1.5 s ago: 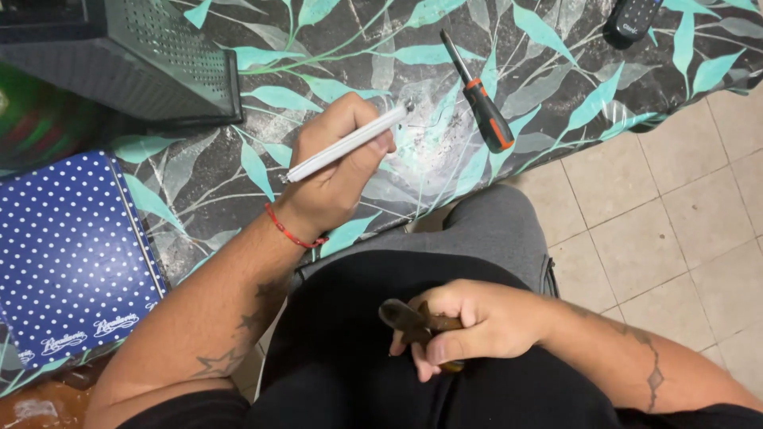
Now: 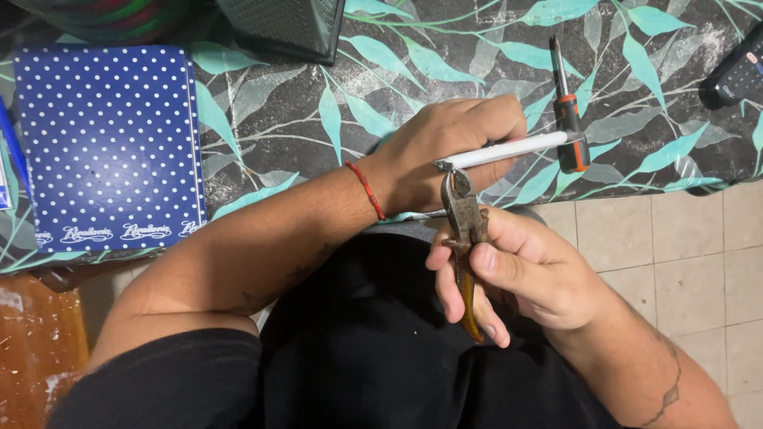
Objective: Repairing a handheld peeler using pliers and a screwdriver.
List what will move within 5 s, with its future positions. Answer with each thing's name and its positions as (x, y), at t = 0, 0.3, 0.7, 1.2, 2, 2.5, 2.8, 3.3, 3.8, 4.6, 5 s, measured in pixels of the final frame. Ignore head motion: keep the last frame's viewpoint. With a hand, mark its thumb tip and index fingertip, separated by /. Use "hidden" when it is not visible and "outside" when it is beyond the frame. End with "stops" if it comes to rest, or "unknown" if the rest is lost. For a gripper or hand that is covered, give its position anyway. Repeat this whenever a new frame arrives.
white and metal peeler: (507, 150) (505, 155) (502, 156) (506, 151) (502, 142) (497, 140) (498, 133) (449, 70) (442, 56) (428, 78) (428, 63)
brown-handled pliers: (465, 238) (463, 245) (459, 245) (475, 240) (484, 241) (481, 239) (493, 267) (689, 90) (712, 98) (749, 112) (749, 112)
left hand: (513, 158)/(507, 143) (511, 164)/(506, 145) (512, 160)/(503, 143) (510, 152)/(500, 131) (506, 143)/(499, 120) (499, 143)/(496, 122) (507, 137)/(500, 121) (493, 69)/(467, 110) (481, 48)/(457, 103) (463, 88)/(451, 108) (467, 76)/(455, 96)
right hand: (485, 251)/(440, 260) (481, 253)/(440, 265) (473, 262)/(435, 267) (468, 258)/(458, 262) (469, 256)/(470, 250) (464, 256)/(470, 245) (494, 263)/(449, 261) (663, 106)/(690, 95) (650, 89)/(672, 67) (600, 119)/(607, 108) (622, 172)/(625, 138)

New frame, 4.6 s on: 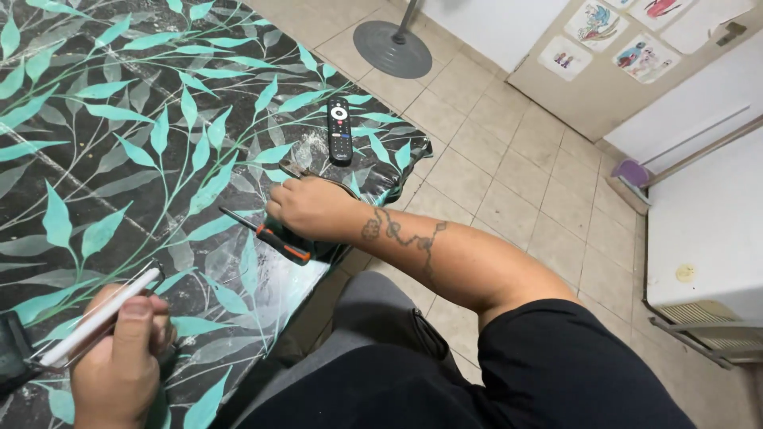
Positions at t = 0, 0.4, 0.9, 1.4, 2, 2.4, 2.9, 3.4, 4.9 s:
white and metal peeler: (100, 317) (88, 310) (89, 307) (117, 227) (221, 89) (87, 290) (84, 301) (100, 252) (44, 309)
black and orange screwdriver: (267, 236) (267, 236) (267, 236) (267, 236) (390, 92) (250, 186) (290, 181) stops
left hand: (138, 299)/(153, 310) (132, 291)/(146, 302) (130, 287)/(146, 299) (156, 218)/(167, 219) (259, 96)/(267, 125) (125, 271)/(144, 285) (125, 280)/(143, 292) (130, 237)/(154, 252) (60, 291)/(106, 290)
right hand: (285, 216)/(282, 208) (319, 238)/(301, 220) (341, 258)/(320, 241) (375, 227)/(358, 218) (396, 147)/(392, 147) (270, 213)/(263, 202) (259, 243)/(249, 235) (275, 228)/(261, 213) (204, 250)/(199, 254)

